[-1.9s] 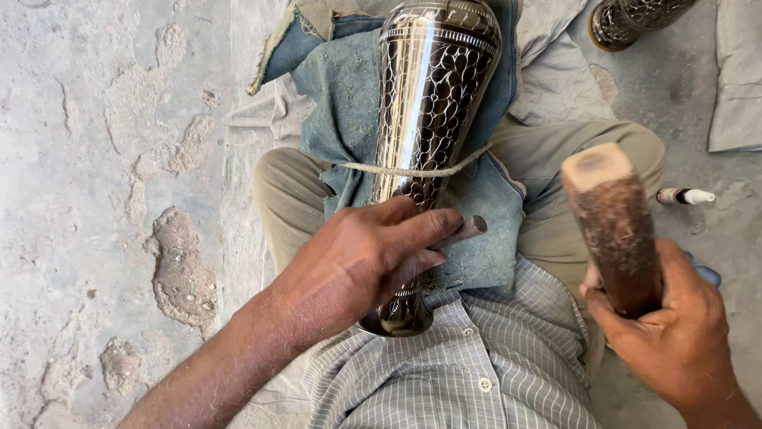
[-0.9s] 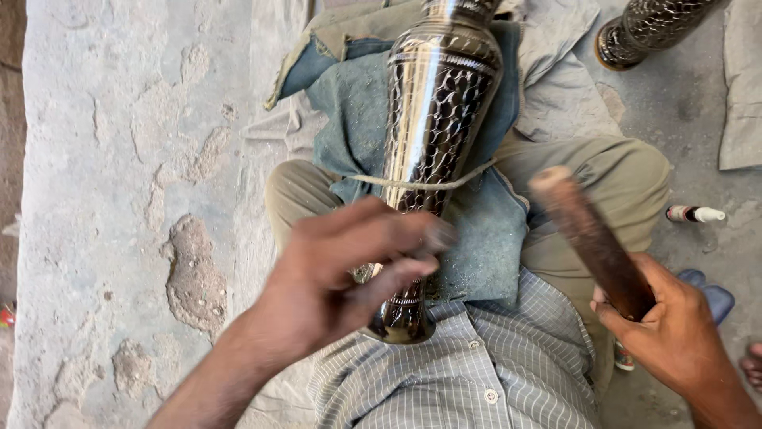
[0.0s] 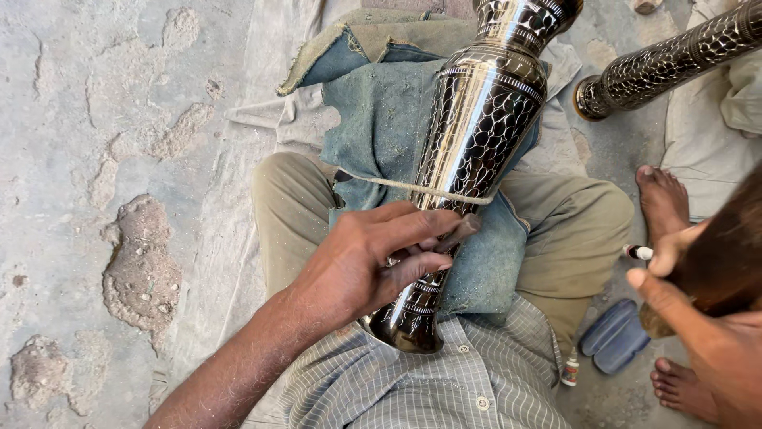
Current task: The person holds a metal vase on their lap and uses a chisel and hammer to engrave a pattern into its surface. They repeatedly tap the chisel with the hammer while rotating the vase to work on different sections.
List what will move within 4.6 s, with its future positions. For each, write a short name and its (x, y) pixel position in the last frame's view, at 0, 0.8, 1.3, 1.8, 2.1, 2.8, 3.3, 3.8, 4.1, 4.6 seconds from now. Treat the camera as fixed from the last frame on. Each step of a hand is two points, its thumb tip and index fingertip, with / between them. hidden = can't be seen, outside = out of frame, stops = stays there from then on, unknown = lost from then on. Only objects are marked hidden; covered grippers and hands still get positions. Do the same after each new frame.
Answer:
small metal chisel: (452, 235) (444, 219) (458, 228) (467, 232) (468, 232) (470, 233) (472, 229) (472, 228) (474, 226) (470, 233)
wooden stick mallet: (714, 256) (662, 239) (615, 228) (614, 249) (660, 226) (611, 239) (648, 228) (730, 212) (725, 250) (637, 241)
left hand: (446, 268)/(459, 222) (441, 253)/(450, 209) (451, 255)/(473, 214) (454, 260)/(478, 213) (453, 261)/(477, 215) (458, 263)/(481, 217) (459, 260)/(482, 216) (459, 262)/(483, 213) (459, 260)/(478, 211) (458, 263)/(486, 216)
right hand: (639, 278)/(649, 285) (595, 309)/(619, 260) (611, 291)/(620, 248) (630, 300)/(629, 239) (623, 295)/(632, 261) (620, 289)/(628, 245) (618, 282)/(639, 256) (629, 288)/(652, 279) (632, 265)/(667, 214) (625, 286)/(637, 269)

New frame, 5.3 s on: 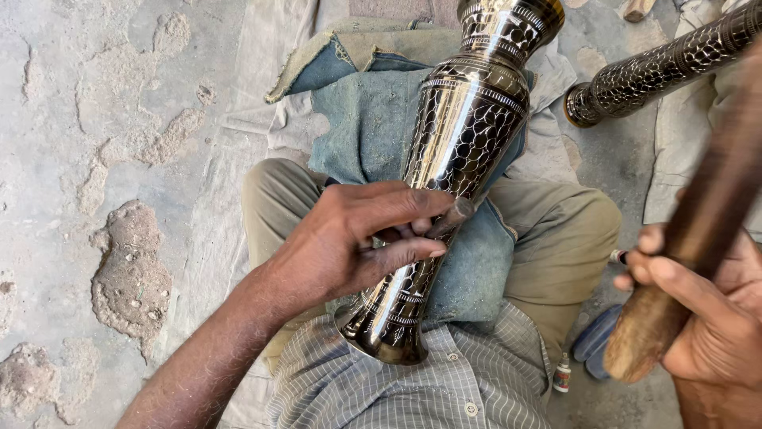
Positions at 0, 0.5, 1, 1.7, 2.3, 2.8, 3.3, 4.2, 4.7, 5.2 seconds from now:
small metal chisel: (445, 222) (444, 224) (437, 229) (432, 226) (437, 226) (445, 232) (439, 239) (437, 231) (442, 226) (426, 212)
wooden stick mallet: (697, 232) (641, 213) (634, 201) (608, 216) (715, 161) (704, 175) (596, 246) (589, 239) (681, 183) (717, 293)
left hand: (436, 259)/(450, 208) (439, 254)/(446, 206) (436, 260)/(446, 215) (432, 257)/(432, 209) (435, 257)/(443, 211) (440, 262)/(455, 213) (439, 265)/(459, 224) (438, 257)/(447, 219) (445, 255)/(452, 212) (435, 246)/(437, 202)
right hand: (638, 266)/(670, 209) (646, 276)/(655, 215) (633, 273)/(649, 202) (642, 244)/(677, 196) (628, 279)/(607, 233) (635, 281)/(644, 239) (638, 285)/(652, 225) (626, 271)/(645, 211) (654, 250)/(667, 210) (666, 251)/(692, 224)

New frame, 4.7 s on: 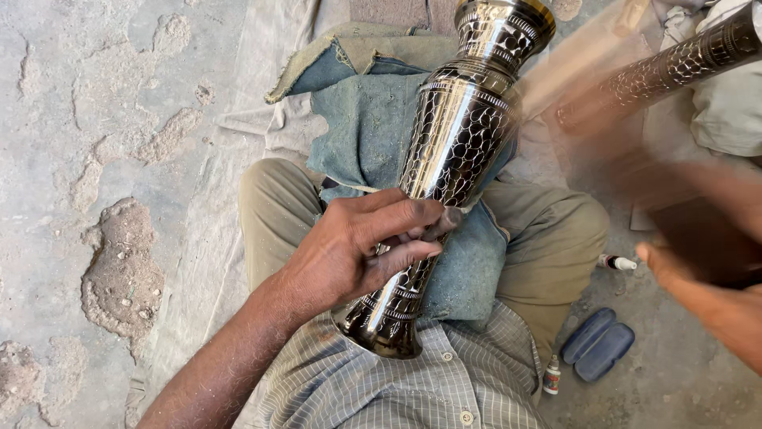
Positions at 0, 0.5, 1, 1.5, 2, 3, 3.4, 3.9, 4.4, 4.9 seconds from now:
small metal chisel: (437, 228) (421, 213) (431, 218) (431, 218) (437, 218) (375, 211) (428, 225) (462, 238) (441, 226) (255, 223)
wooden stick mallet: (667, 191) (701, 297) (613, 206) (609, 202) (640, 181) (523, 313) (608, 285) (637, 275) (580, 274) hidden
left hand: (439, 256)/(447, 214) (429, 247)/(432, 204) (432, 251)/(441, 201) (431, 249)/(438, 205) (434, 250)/(445, 203) (391, 249)/(380, 215) (426, 256)/(445, 218) (450, 263)/(479, 221) (435, 255)/(448, 233) (269, 236)/(255, 220)
right hand: (641, 255)/(653, 217) (653, 257)/(677, 230) (629, 270)/(633, 193) (628, 252)/(629, 169) (621, 273)/(618, 203) (505, 335)/(520, 299) (539, 337)/(583, 277) (555, 326)/(581, 299) (554, 332)/(568, 286) (497, 313)/(511, 281)

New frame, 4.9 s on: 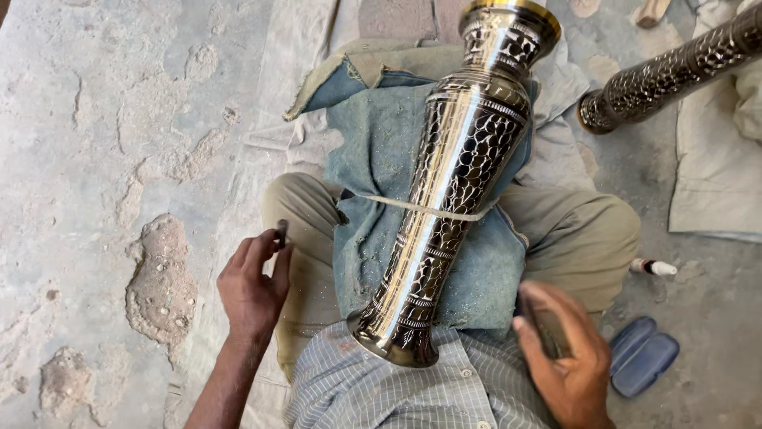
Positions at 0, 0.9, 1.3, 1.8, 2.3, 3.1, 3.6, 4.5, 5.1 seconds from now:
small metal chisel: (280, 235) (406, 256) (461, 219) (469, 223) (461, 231) (467, 233) (347, 231) (340, 257) (417, 243)
wooden stick mallet: hidden hidden (555, 319) (735, 258) (590, 272) (679, 240) (596, 302) (614, 288) (629, 277)
left hand: (293, 247)/(279, 232) (428, 278)/(419, 260) (456, 253)/(470, 203) (458, 256)/(482, 210) (451, 256)/(472, 219) (453, 256)/(483, 221) (374, 260)/(367, 235) (358, 276)/(350, 245) (413, 275)/(424, 224)
right hand: (524, 322)/(538, 289) (504, 307)/(516, 260) (546, 344)/(566, 280) (612, 340)/(636, 285) (620, 325)/(648, 286) (611, 317)/(636, 282) (567, 344)/(598, 313) (467, 296)/(480, 251) (563, 351)/(580, 284)

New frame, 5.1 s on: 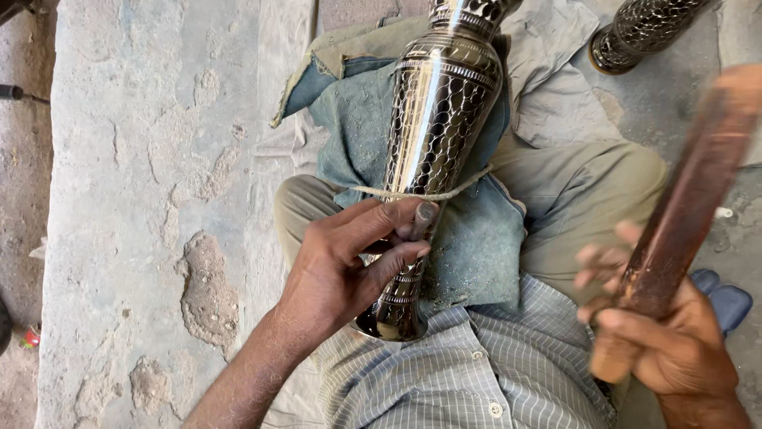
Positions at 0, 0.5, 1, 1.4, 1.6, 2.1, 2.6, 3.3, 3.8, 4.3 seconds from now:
small metal chisel: (419, 223) (440, 227) (455, 244) (460, 245) (456, 241) (454, 237) stops
wooden stick mallet: (673, 226) (684, 209) (589, 221) (566, 250) (568, 240) (573, 233) (597, 220) (649, 205) (669, 185) (709, 188)
left hand: (420, 255)/(424, 203) (438, 251)/(453, 203) (431, 265)/(461, 225) (432, 267)/(462, 227) (434, 265)/(461, 224) (437, 262)/(460, 219) (438, 260)/(460, 217) (440, 258)/(466, 216) stops
right hand: (604, 315)/(617, 242) (576, 279)/(592, 250) (585, 278)/(589, 228) (591, 294)/(595, 253) (596, 292)/(604, 254) (608, 276)/(617, 237) (615, 285)/(606, 232) (622, 286)/(624, 237) (617, 269)/(620, 219) (632, 268)/(646, 237)

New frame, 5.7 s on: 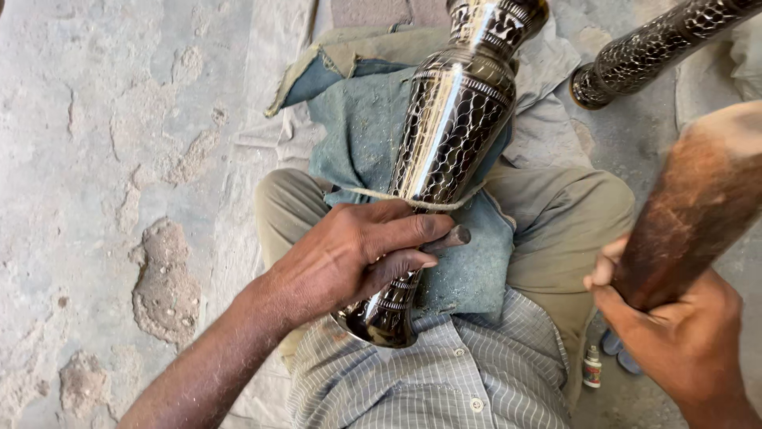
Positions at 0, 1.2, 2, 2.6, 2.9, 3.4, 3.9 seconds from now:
small metal chisel: (444, 241) (427, 215) (436, 224) (442, 227) (435, 232) (445, 228) (449, 232)
wooden stick mallet: (685, 214) (645, 243) (652, 162) (501, 209) (500, 216) (549, 228) (574, 237)
left hand: (436, 268)/(457, 221) (428, 252)/(434, 199) (426, 250)/(439, 202) (434, 256)/(447, 214) (435, 254)/(442, 221) (436, 253)/(456, 212) (434, 254)/(459, 213)
right hand: (606, 289)/(613, 261) (590, 269)/(606, 235) (573, 251)/(592, 203) (562, 269)/(554, 223) (562, 259)/(567, 212) (593, 276)/(602, 237) (602, 284)/(625, 238)

